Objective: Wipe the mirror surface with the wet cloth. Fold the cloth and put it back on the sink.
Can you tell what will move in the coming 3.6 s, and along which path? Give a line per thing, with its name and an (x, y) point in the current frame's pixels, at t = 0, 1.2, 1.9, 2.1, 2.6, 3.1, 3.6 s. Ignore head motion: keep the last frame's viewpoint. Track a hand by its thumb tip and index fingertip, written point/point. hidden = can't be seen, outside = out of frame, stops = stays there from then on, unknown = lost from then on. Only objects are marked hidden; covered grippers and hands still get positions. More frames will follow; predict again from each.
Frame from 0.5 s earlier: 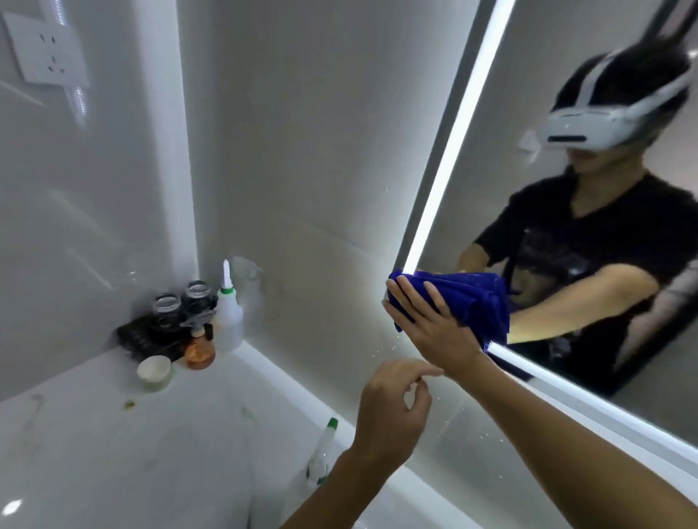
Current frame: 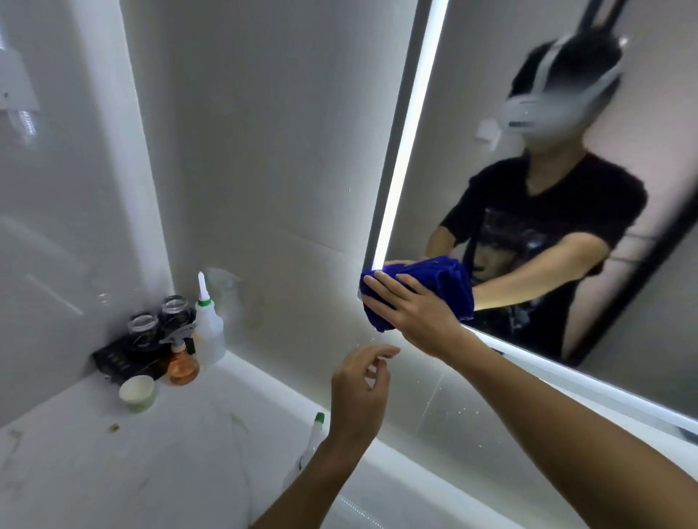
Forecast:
blue cloth: (410, 297) outside outside outside outside outside outside
left hand: (383, 357)/(395, 346) outside outside outside outside outside/(339, 527) outside
right hand: (404, 311)/(371, 290) outside outside outside outside outside outside

